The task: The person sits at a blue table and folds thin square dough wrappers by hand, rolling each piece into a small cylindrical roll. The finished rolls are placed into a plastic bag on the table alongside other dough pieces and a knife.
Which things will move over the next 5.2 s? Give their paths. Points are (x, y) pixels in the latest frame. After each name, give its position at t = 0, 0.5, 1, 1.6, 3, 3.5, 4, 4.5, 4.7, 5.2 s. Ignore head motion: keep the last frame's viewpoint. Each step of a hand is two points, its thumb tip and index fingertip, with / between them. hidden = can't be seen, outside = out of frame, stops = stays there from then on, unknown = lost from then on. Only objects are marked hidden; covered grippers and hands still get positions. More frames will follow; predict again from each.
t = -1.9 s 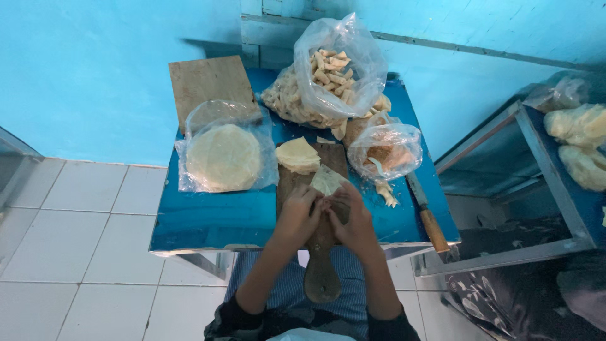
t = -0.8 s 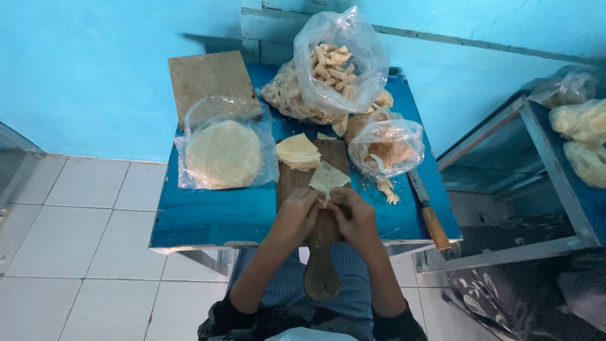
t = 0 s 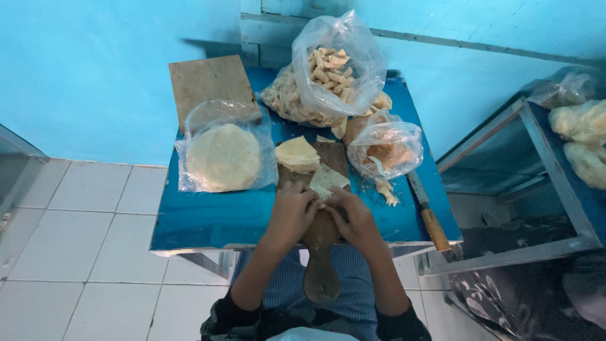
thin dough wrapper: (326, 186) (324, 182) (324, 185) (320, 181) (318, 182) (319, 181) (367, 70) hidden hidden hidden
left hand: (317, 203)/(316, 200) (317, 204)/(319, 198) (314, 199)/(317, 199) (312, 199)/(314, 194) (308, 190)/(307, 173) (317, 200)/(317, 189) (315, 191)/(310, 184) stops
right hand: (331, 210)/(333, 191) (331, 201)/(332, 167) (333, 208)/(335, 179) (327, 198)/(324, 168) (321, 193)/(325, 162) (327, 196)/(325, 175) (369, 95)/(390, 74) (371, 164)/(383, 144) (360, 188)/(371, 152) (394, 150)/(400, 130)

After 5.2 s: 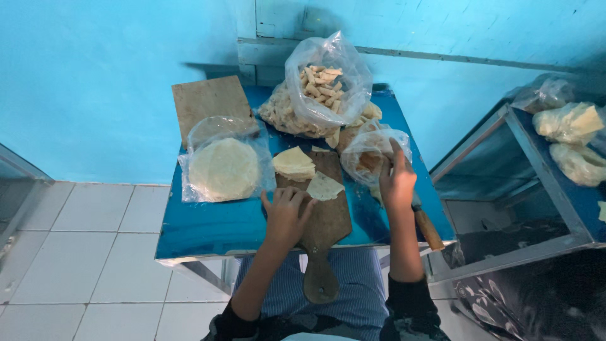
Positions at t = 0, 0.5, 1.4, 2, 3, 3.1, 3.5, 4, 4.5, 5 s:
small white plastic spoon: (377, 166) (382, 162) (386, 161) (387, 166) (330, 188) (339, 182) (393, 163) (390, 172) stops
left hand: (313, 203)/(307, 198) (311, 203)/(305, 197) (309, 203)/(302, 193) (310, 203)/(301, 189) (308, 189)/(307, 178) (309, 190)/(309, 180) (314, 191)/(318, 186) (320, 192)/(321, 185) (326, 196)/(328, 191) (326, 192)/(328, 181)
right hand: (388, 158)/(392, 139) (398, 162)/(409, 148) (399, 164)/(407, 149) (416, 169)/(424, 160) (356, 199)/(353, 195) (364, 195)/(363, 192) (378, 175)/(387, 161) (342, 187)/(352, 171) (347, 185)/(356, 163) (337, 195)/(337, 171)

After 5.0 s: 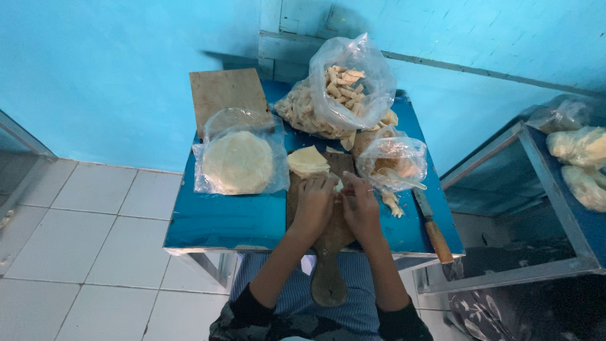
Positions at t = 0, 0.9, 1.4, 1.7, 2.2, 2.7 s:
right hand: (344, 197)/(347, 174) (347, 202)/(345, 174) (343, 189)/(336, 158) (345, 193)/(337, 160) (341, 196)/(340, 158) (343, 191)/(342, 154)

